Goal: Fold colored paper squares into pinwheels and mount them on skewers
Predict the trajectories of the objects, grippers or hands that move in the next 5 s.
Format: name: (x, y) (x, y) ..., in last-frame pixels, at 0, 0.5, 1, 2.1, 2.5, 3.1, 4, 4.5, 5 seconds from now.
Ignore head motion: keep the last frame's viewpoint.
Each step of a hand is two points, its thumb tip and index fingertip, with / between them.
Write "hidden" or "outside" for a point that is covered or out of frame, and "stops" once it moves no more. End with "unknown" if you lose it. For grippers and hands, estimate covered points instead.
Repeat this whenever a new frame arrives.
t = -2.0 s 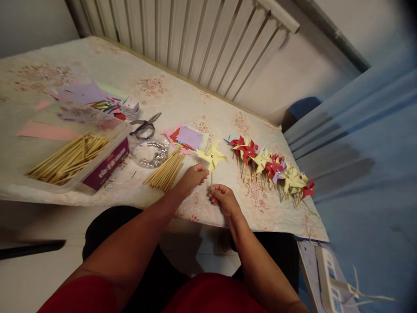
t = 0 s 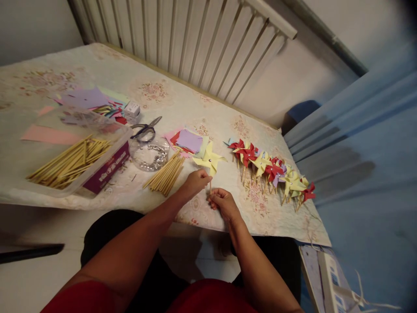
yellow paper pinwheel on a skewer: (209, 161) (211, 160) (216, 157) (222, 161) (222, 161) (220, 160) (219, 161) (243, 159) (252, 157)
left hand: (211, 177)/(207, 182) (213, 186)/(210, 188) (215, 186)/(211, 190) (218, 190)/(213, 192) (218, 190)/(213, 193) stops
right hand: (209, 196)/(210, 196) (210, 194)/(211, 194) (211, 192)/(212, 194) (213, 194)/(215, 196) (213, 194)/(214, 196) (212, 194)/(214, 195) (214, 194)/(214, 196) (232, 187)/(231, 187) (244, 182)/(239, 183)

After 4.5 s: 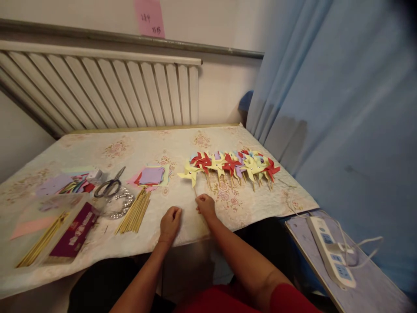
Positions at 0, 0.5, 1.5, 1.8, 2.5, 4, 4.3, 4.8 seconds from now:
yellow paper pinwheel on a skewer: (191, 174) (202, 167) (203, 165) (203, 164) (205, 164) (204, 168) stops
left hand: (181, 209)/(181, 215) (181, 210)/(181, 215) (181, 210)/(181, 215) (181, 211)/(181, 215) (181, 211)/(181, 215) (181, 213)/(182, 217) (176, 214)/(178, 217) (164, 206)/(167, 208)
right hand: (197, 200)/(197, 201) (208, 190)/(206, 193) (207, 189)/(206, 191) (208, 189)/(206, 191) (209, 189)/(207, 190) (201, 205)/(199, 208) (200, 206)/(199, 208) (196, 201)/(196, 204)

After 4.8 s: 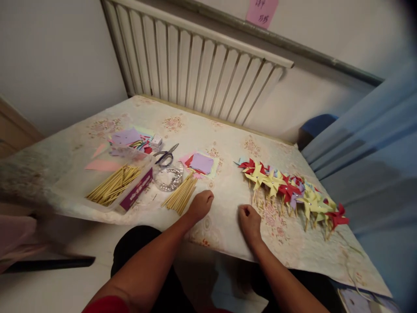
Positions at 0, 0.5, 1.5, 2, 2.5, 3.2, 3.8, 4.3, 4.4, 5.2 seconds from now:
purple paper square: (202, 163) (200, 162) (200, 162) (200, 161) (200, 162) (200, 162) (215, 152) (220, 169) (220, 174) (222, 183)
left hand: (211, 197)/(213, 201) (214, 198)/(214, 202) (214, 197)/(215, 202) (214, 197)/(214, 203) (214, 198)/(215, 202) (214, 198)/(216, 203) (214, 194)/(215, 198) (204, 173)/(210, 178) (202, 173)/(210, 178) (214, 183)/(208, 189)
right hand: (243, 208)/(240, 210) (203, 170)/(201, 164) (200, 170)/(201, 169) (200, 169)/(200, 168) (201, 169)/(200, 167) (203, 163)/(201, 165) (221, 152)/(217, 153) (224, 169)/(225, 170) (224, 174)/(224, 174) (221, 184)/(223, 181)

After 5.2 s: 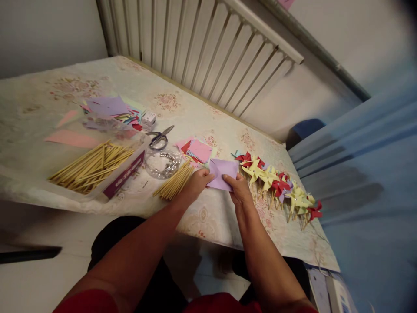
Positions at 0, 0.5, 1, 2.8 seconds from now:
purple paper square: (222, 174) (223, 175) (222, 176) (215, 179)
left hand: (215, 174)/(208, 180) (208, 164)/(212, 177) (210, 166)/(209, 179) (214, 176)/(212, 175)
right hand: (223, 176)/(225, 172) (224, 176)/(227, 173) (222, 177)/(225, 175) (219, 182)/(220, 183)

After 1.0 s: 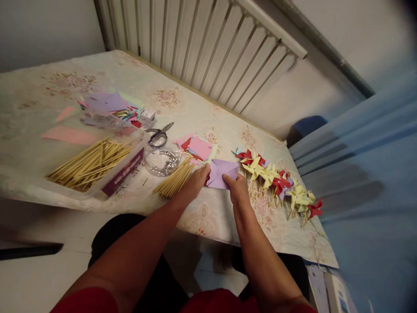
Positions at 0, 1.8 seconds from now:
left hand: (210, 164)/(209, 177) (214, 173)/(213, 172)
right hand: (223, 175)/(225, 173) (219, 180)/(220, 180)

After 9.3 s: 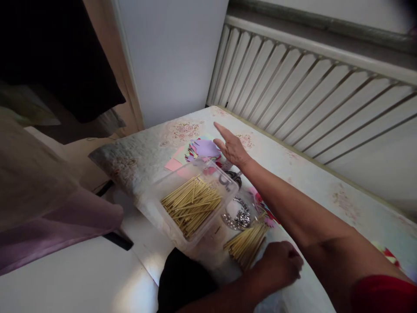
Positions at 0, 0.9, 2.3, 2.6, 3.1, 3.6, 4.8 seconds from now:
pink paper square: hidden (280, 202) (277, 197) (278, 197) (293, 198) (311, 199) (321, 247)
left hand: (304, 265)/(306, 269) (307, 267)/(307, 272) (305, 263)/(305, 267) (306, 262)/(303, 266) (304, 262)/(303, 265) (305, 256)/(304, 260) (310, 248)/(307, 247)
right hand: (213, 139)/(213, 123) (299, 216)/(295, 210) (275, 208)/(277, 203) (277, 208)/(277, 203) unknown

